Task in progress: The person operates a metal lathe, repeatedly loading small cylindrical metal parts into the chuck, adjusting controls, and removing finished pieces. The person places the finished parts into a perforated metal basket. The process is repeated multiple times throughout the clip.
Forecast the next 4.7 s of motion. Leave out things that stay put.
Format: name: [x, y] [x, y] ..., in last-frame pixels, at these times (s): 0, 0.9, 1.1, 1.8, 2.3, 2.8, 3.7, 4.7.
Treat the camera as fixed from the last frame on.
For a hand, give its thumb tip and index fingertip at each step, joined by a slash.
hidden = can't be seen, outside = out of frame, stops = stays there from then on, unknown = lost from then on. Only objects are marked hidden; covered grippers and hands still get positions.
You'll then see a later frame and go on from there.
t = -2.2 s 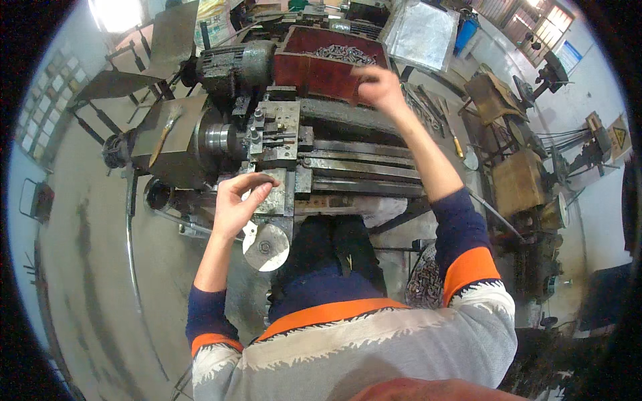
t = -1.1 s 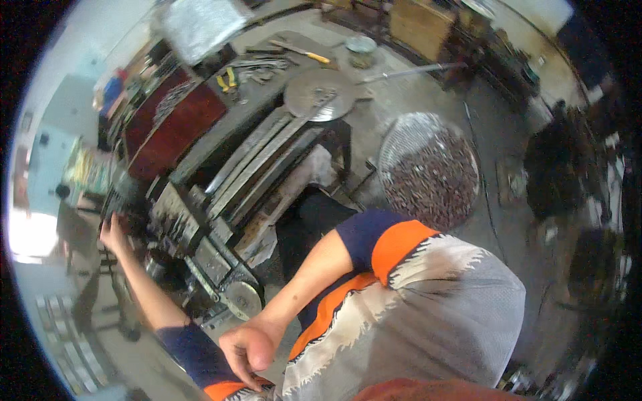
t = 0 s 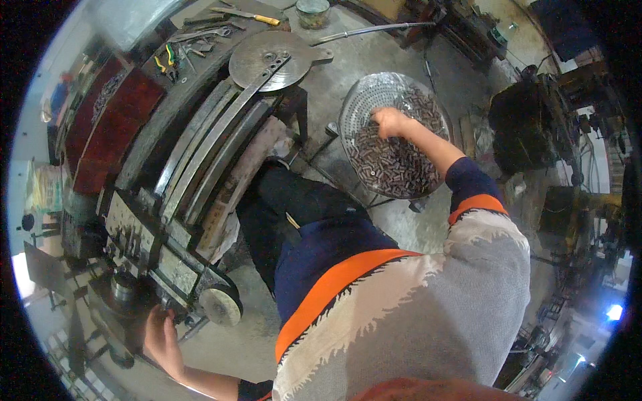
long curved steel lever: [169, 379] [169, 379] [169, 379] [169, 379] [169, 379] [169, 379] [169, 379] outside
small cylindrical metal part: hidden hidden hidden [363, 102] [162, 235] [152, 307] [127, 263] [129, 256]
left hand: [165, 319]/[157, 307] [169, 330]/[160, 318] [169, 326]/[159, 316] [173, 324]/[162, 312] [160, 247]/[170, 247] [151, 311]/[158, 306] [222, 398]/[213, 398] [189, 396]/[182, 395]
right hand: [382, 132]/[379, 126] [381, 119]/[380, 115] [378, 122]/[378, 118] [368, 118]/[361, 106] [203, 242]/[171, 245] [169, 295]/[160, 305] [135, 256]/[133, 256] [136, 252]/[132, 250]

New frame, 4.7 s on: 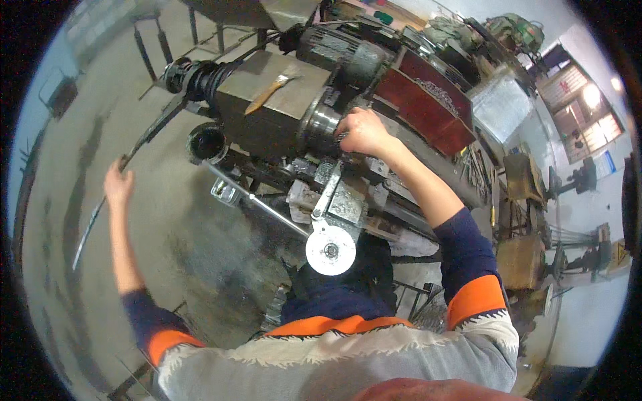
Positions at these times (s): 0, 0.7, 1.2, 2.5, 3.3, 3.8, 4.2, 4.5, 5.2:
straight steel lever with bright disc: [259, 204] [259, 204] [255, 203] [264, 208] [248, 250] [247, 251] [240, 258] [246, 256] [246, 256]
steel lever with large gray disc: [501, 283] [501, 283] [494, 283] [483, 299] [482, 296] [492, 289] [505, 278] [505, 289] [505, 289]
lathe carriage with tool block: [366, 160] [366, 160] [370, 141] [380, 144] [377, 153] [378, 154] [385, 156] [369, 164] [369, 164]
left hand: [121, 169]/[119, 159] [205, 193]/[199, 187] [206, 155]/[203, 158] [213, 159]/[213, 161] [174, 236]/[170, 234] [170, 238]/[168, 235] [155, 242]/[153, 244] [202, 193]/[193, 185] [217, 193]/[211, 187]
right hand: [349, 144]/[342, 135] [475, 236]/[479, 224] [486, 285]/[493, 279] [470, 310]/[474, 311] [470, 312]/[471, 317] [478, 306]/[480, 310] [491, 289]/[497, 290] [477, 299]/[485, 293] [480, 233]/[482, 221]

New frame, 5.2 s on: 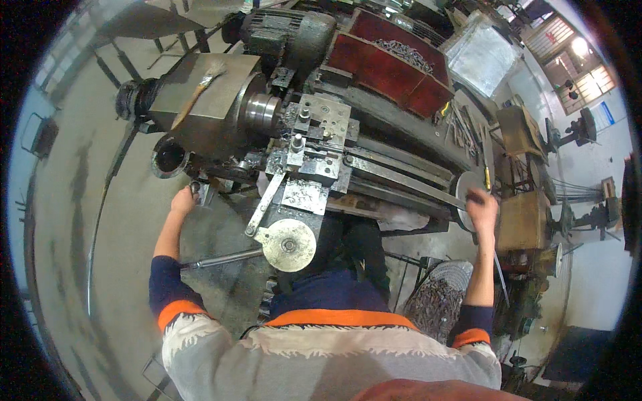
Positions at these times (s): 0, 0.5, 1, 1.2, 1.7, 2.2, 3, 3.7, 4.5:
long curved steel lever: [101, 206] [103, 229] [129, 258] [104, 328] [104, 328] [104, 328] [125, 234] [95, 193] [104, 214]
small cylindrical metal part: hidden hidden [285, 100] [252, 132] [272, 144] [168, 155] hidden hidden hidden
left hand: [194, 196]/[188, 191] [105, 234]/[99, 237] [146, 229]/[135, 238] [186, 157]/[200, 162] [270, 141]/[272, 157] [169, 162]/[166, 154] [140, 249]/[132, 244] [104, 205]/[103, 199] [167, 211]/[163, 202]
right hand: [471, 202]/[472, 188] [278, 113]/[279, 110] [297, 106]/[294, 99] [285, 151]/[259, 136] [288, 173]/[271, 159] [302, 122]/[289, 113] [287, 118]/[287, 115] [289, 120]/[287, 114] [485, 237]/[492, 226]

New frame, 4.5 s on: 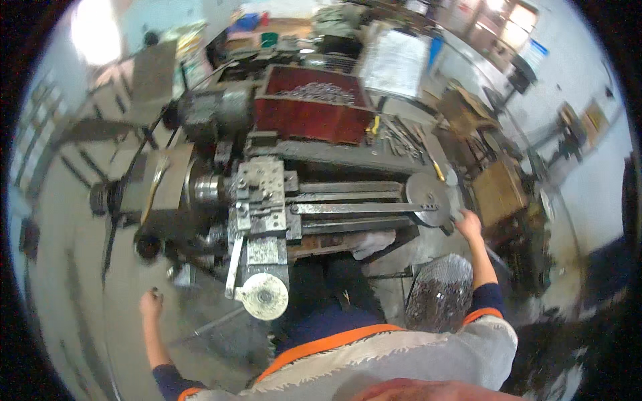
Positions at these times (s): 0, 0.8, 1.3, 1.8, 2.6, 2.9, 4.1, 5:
long curved steel lever: [104, 291] [104, 291] [104, 291] [104, 291] [104, 291] [104, 291] [104, 291] [133, 313]
straight steel lever with bright disc: [216, 323] [208, 322] [207, 320] [208, 309] [205, 282] [205, 282] stops
steel lever with large gray disc: [492, 251] [465, 259] [464, 258] [473, 244] [461, 249] [477, 231] [485, 237] [485, 237]
lathe carriage with tool block: [261, 195] [258, 196] [259, 196] [262, 191] [262, 181] stops
left hand: [161, 295]/[155, 287] [153, 321]/[154, 319] [150, 314]/[149, 310] [158, 303]/[162, 301] [160, 255]/[164, 256] [158, 255]/[163, 255] [182, 278]/[175, 279] [146, 316]/[133, 318]
right hand: [459, 226]/[462, 213] [466, 272]/[470, 270] [464, 273]/[468, 269] [474, 249]/[479, 247] [460, 255]/[467, 254] [466, 227]/[471, 224] [425, 217]/[422, 207] [240, 200]/[234, 190]

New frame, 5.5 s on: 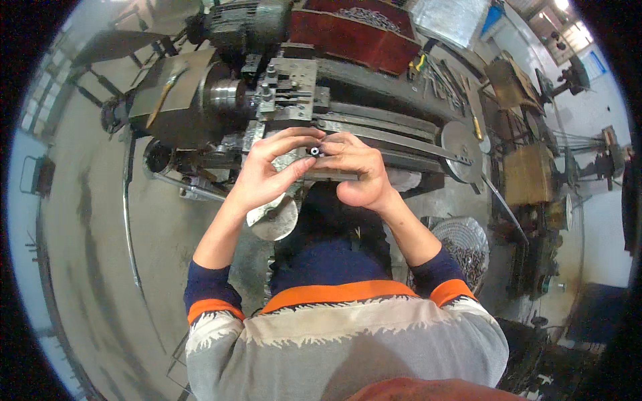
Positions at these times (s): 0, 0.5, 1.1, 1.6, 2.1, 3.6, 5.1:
long curved steel lever: [127, 229] [127, 229] [127, 229] [127, 229] [127, 229] [127, 229] [133, 245]
small cylindrical metal part: [315, 151] [333, 144] hidden hidden hidden hidden hidden
small cylindrical metal part: hidden hidden hidden hidden [450, 244] [372, 149] [251, 94]
left hand: [310, 162]/[315, 143] [298, 159]/[300, 148] [216, 169]/[208, 161] [198, 169]/[200, 155] [199, 167]/[197, 159] [351, 152]/[340, 145] [142, 256]/[132, 247]
right hand: [336, 193]/[320, 166] [350, 173]/[338, 150] [390, 132]/[390, 109] [463, 254]/[465, 250] [446, 250]/[449, 250] [392, 188]/[380, 158] [266, 103]/[257, 98]

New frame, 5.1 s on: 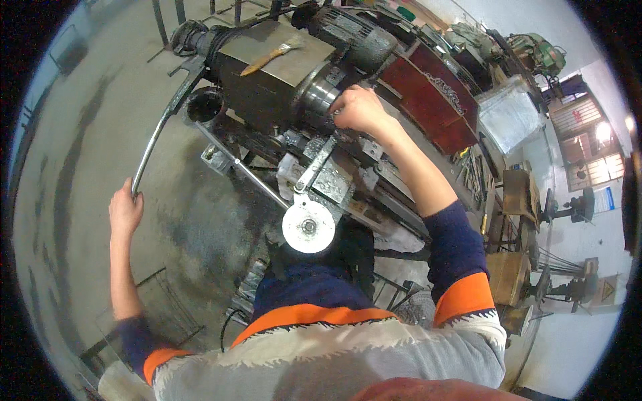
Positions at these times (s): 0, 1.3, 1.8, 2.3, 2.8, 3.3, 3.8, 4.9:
long curved steel lever: [137, 180] [116, 140] stops
straight steel lever with bright disc: [246, 171] [246, 171] [240, 172] [242, 180] [236, 176] [210, 199] [209, 218] [209, 229]
steel lever with large gray disc: [487, 301] [487, 301] [466, 302] [454, 309] [453, 309] [467, 304] [452, 311] [476, 302]
lathe carriage with tool block: [361, 145] [361, 145] [364, 125] [362, 125] [358, 122] [350, 129] [348, 135] [339, 142]
left hand: [137, 196]/[131, 181] [198, 152]/[193, 145] [207, 118]/[203, 125] [212, 123]/[207, 126] [211, 124]/[209, 128] [164, 172]/[160, 172] [158, 193]/[153, 190] [187, 160]/[180, 153]
right hand: [344, 123]/[336, 113] [474, 266]/[478, 257] [462, 302]/[466, 301] [448, 317]/[450, 320] [445, 316]/[449, 319] [463, 304]/[466, 308] [446, 315]/[448, 321] [455, 300]/[471, 295]

